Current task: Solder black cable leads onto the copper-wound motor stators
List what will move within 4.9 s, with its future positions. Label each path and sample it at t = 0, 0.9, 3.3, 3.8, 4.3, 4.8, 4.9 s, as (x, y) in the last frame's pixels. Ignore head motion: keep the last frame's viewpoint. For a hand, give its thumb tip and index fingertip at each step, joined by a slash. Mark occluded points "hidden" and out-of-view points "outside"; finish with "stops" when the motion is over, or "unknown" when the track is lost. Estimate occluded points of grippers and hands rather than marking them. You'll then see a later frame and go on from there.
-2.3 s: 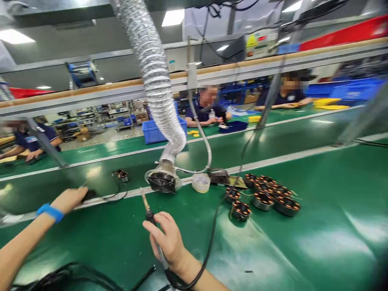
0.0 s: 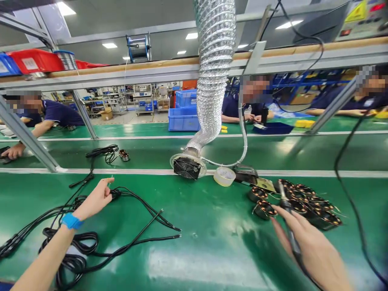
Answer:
soldering iron: (292, 230) (240, 225) (229, 202) (233, 208) (234, 208) (232, 206) (230, 206)
copper-wound motor stator: (264, 210) (230, 213) (191, 206) stops
left hand: (114, 194)/(117, 181) (154, 202)/(154, 211) (175, 152)/(170, 152) (208, 170)/(207, 169) (192, 182)/(197, 178) (189, 181)/(193, 175) (188, 182)/(196, 176)
right hand: (274, 218)/(272, 206) (229, 215)/(226, 205) (221, 205)/(218, 197) (230, 203)/(225, 193) (229, 201)/(225, 193) stops

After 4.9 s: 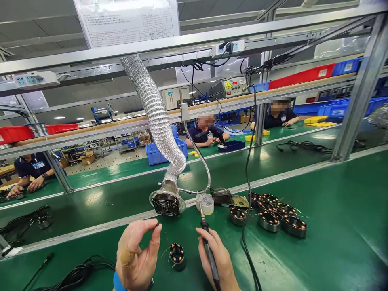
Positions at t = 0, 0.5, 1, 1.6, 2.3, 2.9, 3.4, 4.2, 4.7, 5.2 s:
soldering iron: (208, 244) (210, 251) (211, 253) (209, 252) (207, 254) (202, 259) (189, 264) (184, 263) stops
thin solder wire: hidden hidden hidden hidden hidden (121, 221) (106, 245) (130, 228) (134, 224) (140, 216)
left hand: (154, 228)/(148, 222) (162, 226)/(159, 218) (142, 205)/(138, 194) (106, 196)/(107, 191) (96, 183)/(97, 186) outside (138, 285)/(139, 290) (168, 261)/(163, 276) (167, 246)/(165, 253) (165, 237)/(167, 252)
right hand: (204, 239)/(198, 229) (208, 241)/(198, 230) (207, 241)/(198, 230) (201, 240)/(195, 232) (198, 240)/(192, 232) (193, 248)/(187, 238) (178, 264)/(174, 246) (173, 269)/(170, 248) (171, 272)/(170, 248) (174, 267)/(169, 250)

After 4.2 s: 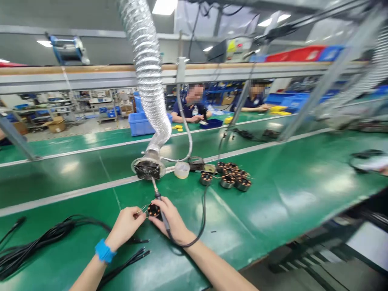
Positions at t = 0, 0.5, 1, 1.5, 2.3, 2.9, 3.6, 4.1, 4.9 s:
soldering iron: (162, 212) (163, 209) (163, 211) (165, 211) (164, 211) (154, 209) (146, 205) stops
copper-wound motor stator: (154, 212) (155, 209) (153, 210) (157, 208) (154, 207) (146, 208) stops
thin solder wire: (113, 190) (117, 186) (124, 180) (124, 183) (124, 189) (120, 178) (111, 178) stops
left hand: (149, 212)/(145, 222) (149, 201)/(147, 206) (148, 195)/(149, 205) (148, 199)/(152, 213) (142, 233)/(139, 233) (132, 211)/(133, 210) (132, 208)/(130, 205) (130, 205)/(128, 210) (131, 205)/(130, 210)
right hand: (153, 217)/(152, 202) (152, 219)/(152, 202) (154, 215)/(151, 204) (154, 213)/(152, 204) (153, 210)/(150, 201) (144, 214)/(142, 202) (133, 204)/(134, 197) stops

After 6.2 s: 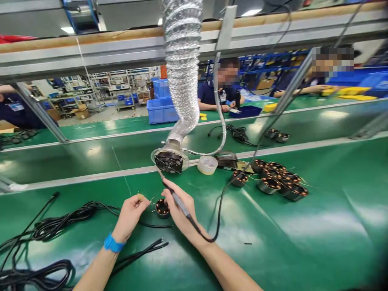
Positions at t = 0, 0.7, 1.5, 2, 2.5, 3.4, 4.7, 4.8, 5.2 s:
soldering iron: (178, 200) (184, 208) (188, 207) (167, 206) (163, 208) (188, 207) (189, 206) (187, 206) (162, 212)
right hand: (167, 190)/(163, 181) (168, 200)/(161, 207) (172, 198)/(164, 204) (157, 197)/(150, 190) (155, 200)/(146, 194) (172, 198)/(166, 209) (175, 197)/(167, 205) (170, 196)/(163, 202) (155, 204)/(145, 194)

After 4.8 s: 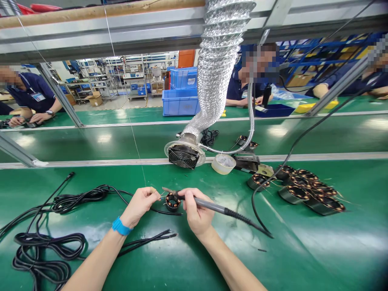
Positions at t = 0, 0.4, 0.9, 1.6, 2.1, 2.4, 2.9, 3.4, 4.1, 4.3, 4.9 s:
soldering iron: (203, 203) (175, 204) (174, 207) (179, 207) (183, 206) (203, 212) (207, 231) (206, 230) (210, 226) (210, 225) (184, 214)
left hand: (162, 193)/(159, 200) (165, 192)/(160, 199) (166, 197)/(160, 201) (163, 195)/(158, 201) (162, 199)/(159, 204) stops
right hand: (186, 190)/(177, 195) (167, 195)/(159, 184) (170, 200)/(159, 188) (170, 201)/(166, 192) (171, 198)/(171, 187) (190, 198)/(184, 196) (193, 218)/(185, 225) (190, 215)/(182, 223) (195, 211)/(185, 216) (194, 210)/(184, 214) (176, 200)/(169, 191)

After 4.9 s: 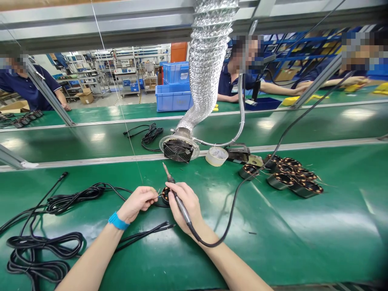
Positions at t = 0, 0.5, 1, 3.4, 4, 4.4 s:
soldering iron: (180, 205) (174, 197) (175, 197) (256, 171) (211, 188) (179, 199)
copper-wound motor stator: (167, 195) (167, 193) (167, 193) (149, 162) stops
thin solder wire: (137, 162) (131, 159) (135, 159) hidden (141, 139) (140, 143)
left hand: (160, 195)/(155, 201) (155, 188)/(149, 194) (162, 188)/(156, 192) (135, 160)/(138, 166) (162, 207)/(156, 203) (166, 209)/(159, 212)
right hand: (172, 193)/(165, 184) (167, 196)/(161, 180) (166, 195)/(162, 179) (256, 177)/(244, 165) unknown

